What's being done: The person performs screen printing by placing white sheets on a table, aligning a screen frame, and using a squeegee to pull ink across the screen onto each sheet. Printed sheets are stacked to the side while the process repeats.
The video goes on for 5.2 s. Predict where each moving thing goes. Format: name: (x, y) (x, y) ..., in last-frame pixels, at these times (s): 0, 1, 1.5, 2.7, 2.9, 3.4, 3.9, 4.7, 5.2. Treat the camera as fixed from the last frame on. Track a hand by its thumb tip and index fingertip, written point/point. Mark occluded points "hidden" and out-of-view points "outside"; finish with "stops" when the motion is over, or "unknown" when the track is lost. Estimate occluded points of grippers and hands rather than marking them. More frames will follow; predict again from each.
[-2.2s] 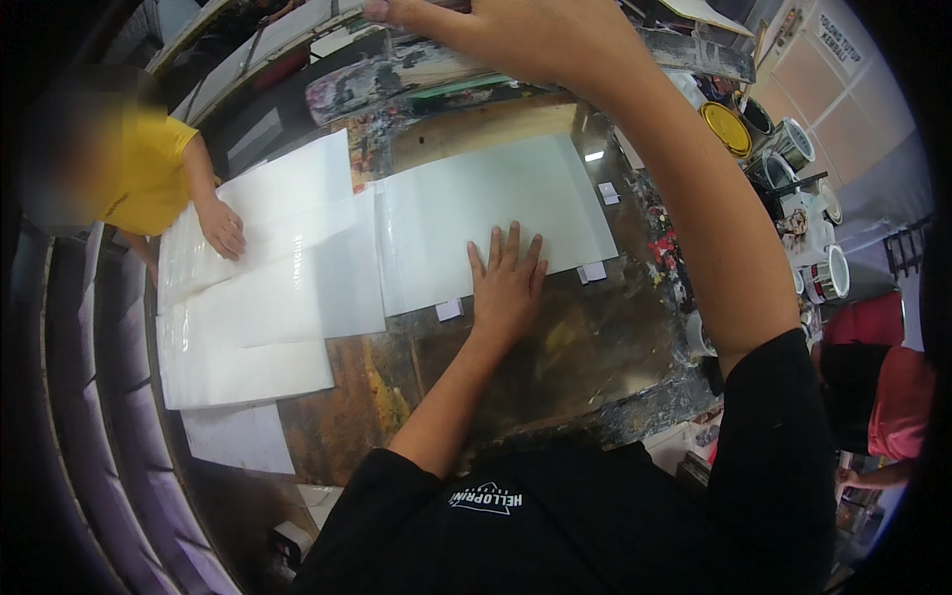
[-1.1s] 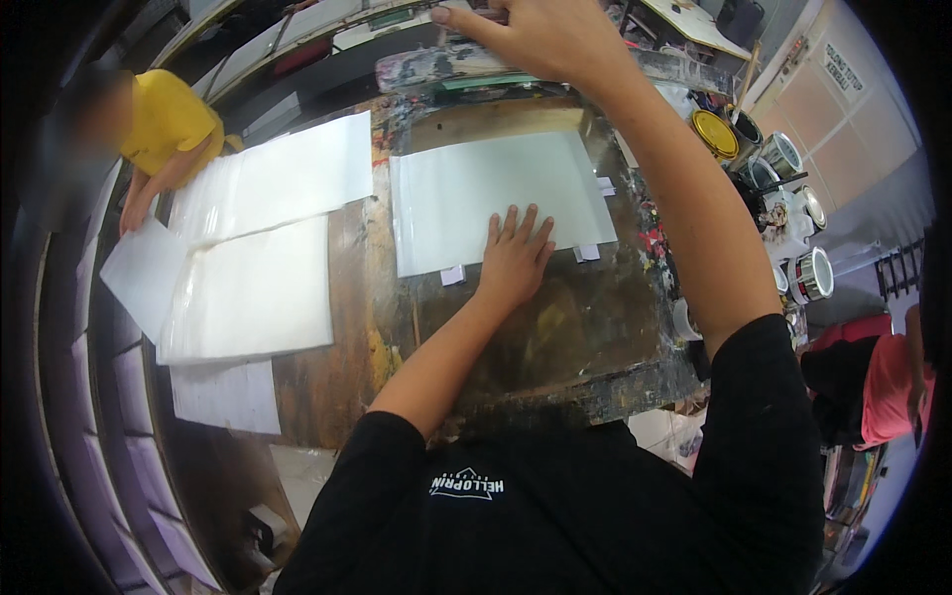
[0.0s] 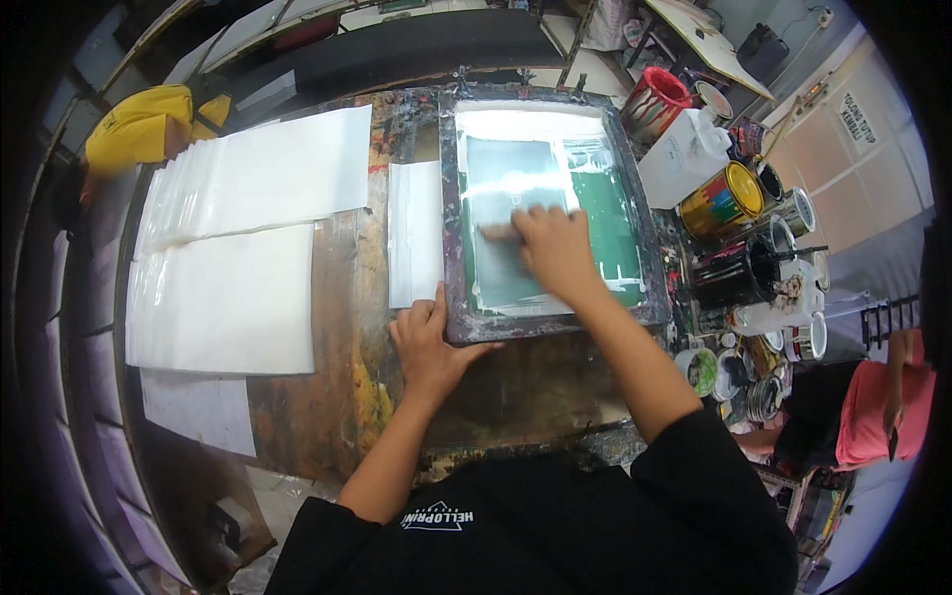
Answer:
screen printing frame with green mesh: (546, 216) (566, 191) (562, 92) (587, 86) (592, 85) (596, 82) (571, 143) (542, 208) (543, 207)
wooden squeegee: (513, 234) (530, 237) (549, 25) hidden hidden hidden (537, 96) (502, 155) (509, 230)
translucent white sheet: (416, 235) (416, 235) (501, 230) (108, 240) (108, 240) (108, 240) (108, 240) hidden hidden
translucent white sheet: hidden hidden hidden (501, 226) (499, 227) (510, 230) (425, 231) stops
left hand: (496, 351)/(439, 286) (497, 294)/(419, 233) (433, 264)/(416, 244) (541, 293)/(544, 262) (567, 321)/(547, 257) (578, 335)/(559, 262) (518, 257)/(448, 186) (496, 353)/(439, 283) (496, 339)/(435, 275)
right hand: (529, 244)/(521, 223) (505, 241)/(563, 216) (497, 15)/(585, 50) outside/(581, 35) outside/(580, 23) outside/(582, 25) (494, 113)/(555, 84) (515, 168)/(511, 153) (530, 245)/(533, 221)

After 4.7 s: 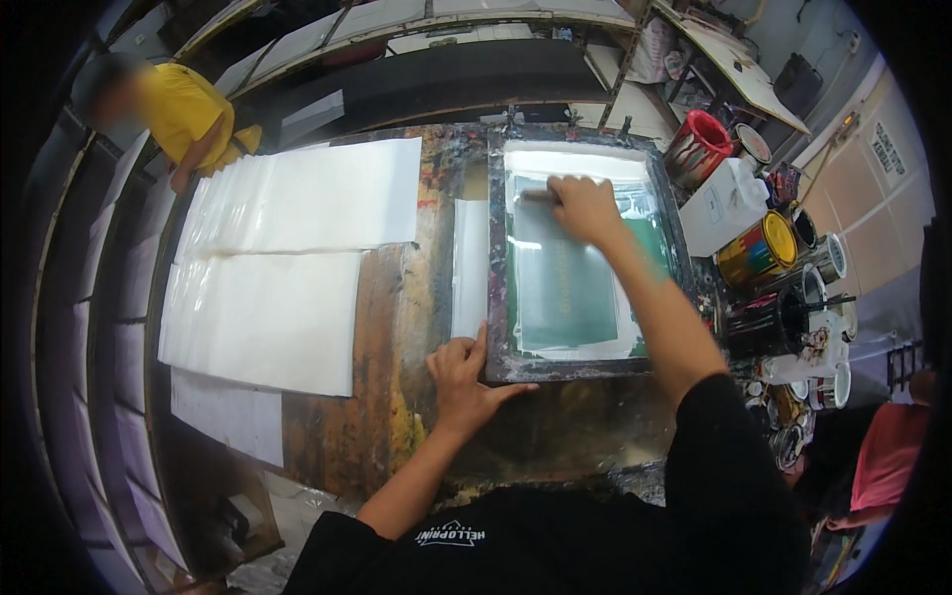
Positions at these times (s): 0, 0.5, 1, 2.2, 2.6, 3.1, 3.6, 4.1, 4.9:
screen printing frame with green mesh: (585, 253) (586, 254) (608, 202) (616, 190) (635, 196) (607, 192) (589, 258) (584, 254) (602, 242)
wooden squeegee: (547, 196) (552, 273) (614, 165) (608, 127) (596, 115) (590, 135) (556, 347) (546, 175) (582, 289)
translucent white sheet: hidden hidden hidden (569, 283) (558, 270) (470, 269) stops
left hand: (530, 391)/(481, 322) (532, 379)/(478, 314) (489, 271)/(453, 234) (576, 319)/(545, 253) (621, 394)/(608, 317) (588, 304)/(505, 224) (537, 383)/(481, 314) (535, 389)/(482, 317) (554, 329)/(480, 258)
right hand: (560, 210)/(557, 194) (571, 290)/(576, 266) (561, 170)/(633, 166) (562, 132)/(625, 132) (553, 111)/(622, 133) (555, 153)/(614, 145) (576, 365)/(569, 342) (559, 189)/(551, 166) (566, 295)/(612, 269)

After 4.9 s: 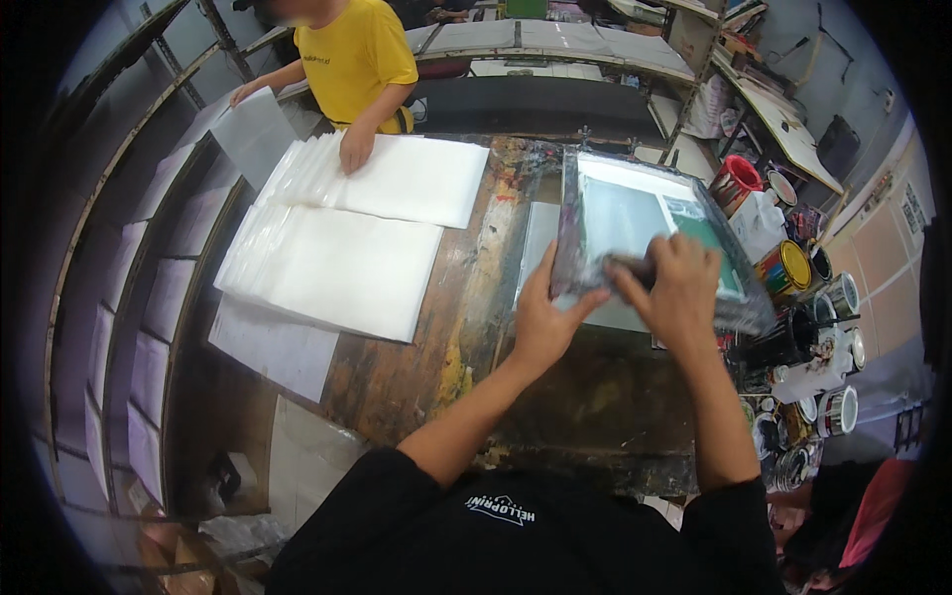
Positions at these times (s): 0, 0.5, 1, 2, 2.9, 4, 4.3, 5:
screen printing frame with green mesh: (652, 235) (648, 160) (630, 142) (622, 160) (621, 163) (620, 167) (622, 170) (676, 170)
wooden squeegee: (632, 269) (671, 128) hidden hidden hidden hidden hidden (646, 112)
translucent white sheet: (541, 250) (613, 268) (523, 210) (343, 174) hidden hidden hidden hidden
bundle of white sheets: (335, 271) (335, 271) (335, 271) (344, 281) (346, 273) (349, 271) (349, 272) (272, 237)
left hand: (606, 301)/(554, 238) (542, 272)/(531, 251) (451, 193)/(432, 169) (297, 254)/(285, 245) (307, 259)/(300, 250) (312, 248)/(297, 236) (313, 250)/(295, 238) (182, 153)/(179, 151)
right hand: (620, 271)/(657, 258) (641, 108)/(684, 138) (655, 92)/(696, 123) (676, 120)/(711, 146) (671, 124)/(709, 150) (664, 135)/(696, 155) (660, 134)/(699, 157) (623, 104)/(669, 130)

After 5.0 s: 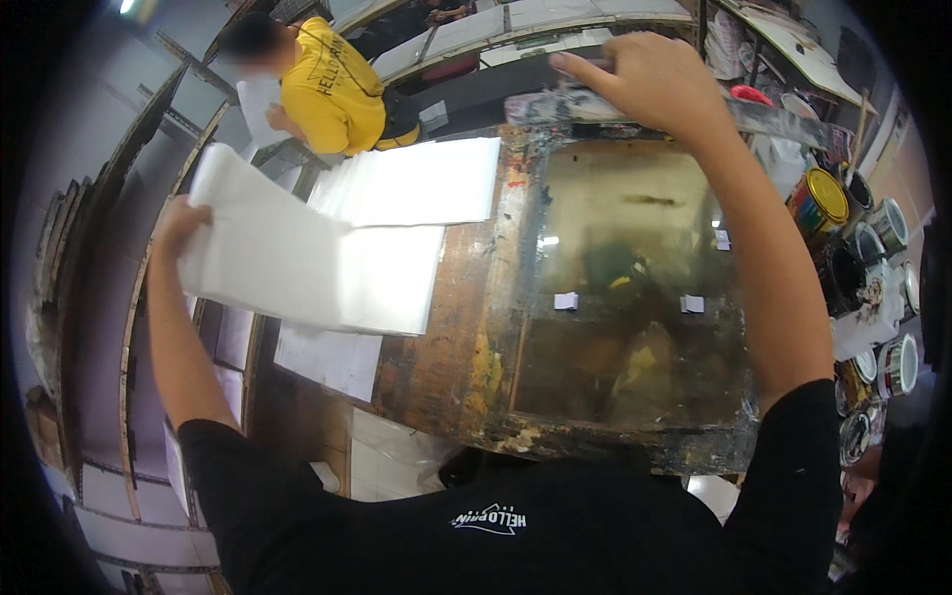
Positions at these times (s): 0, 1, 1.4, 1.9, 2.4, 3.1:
screen printing frame with green mesh: (647, 116) (652, 86) (648, 100) (648, 102) (644, 100) (650, 85)
bundle of white sheets: (305, 265) (620, 230) (619, 235) (618, 231) (619, 235) (631, 243)
left hand: (213, 213)/(211, 210) (539, 218)/(531, 217) (540, 223)/(536, 221) (548, 224)/(534, 223) (553, 216)/(514, 196) (671, 217)/(644, 174)
right hand: (562, 67)/(632, 76) (553, 9)/(618, 29) (546, 13)/(630, 33) (557, 18)/(638, 50) (553, 20)/(630, 47) (556, 10)/(630, 35)

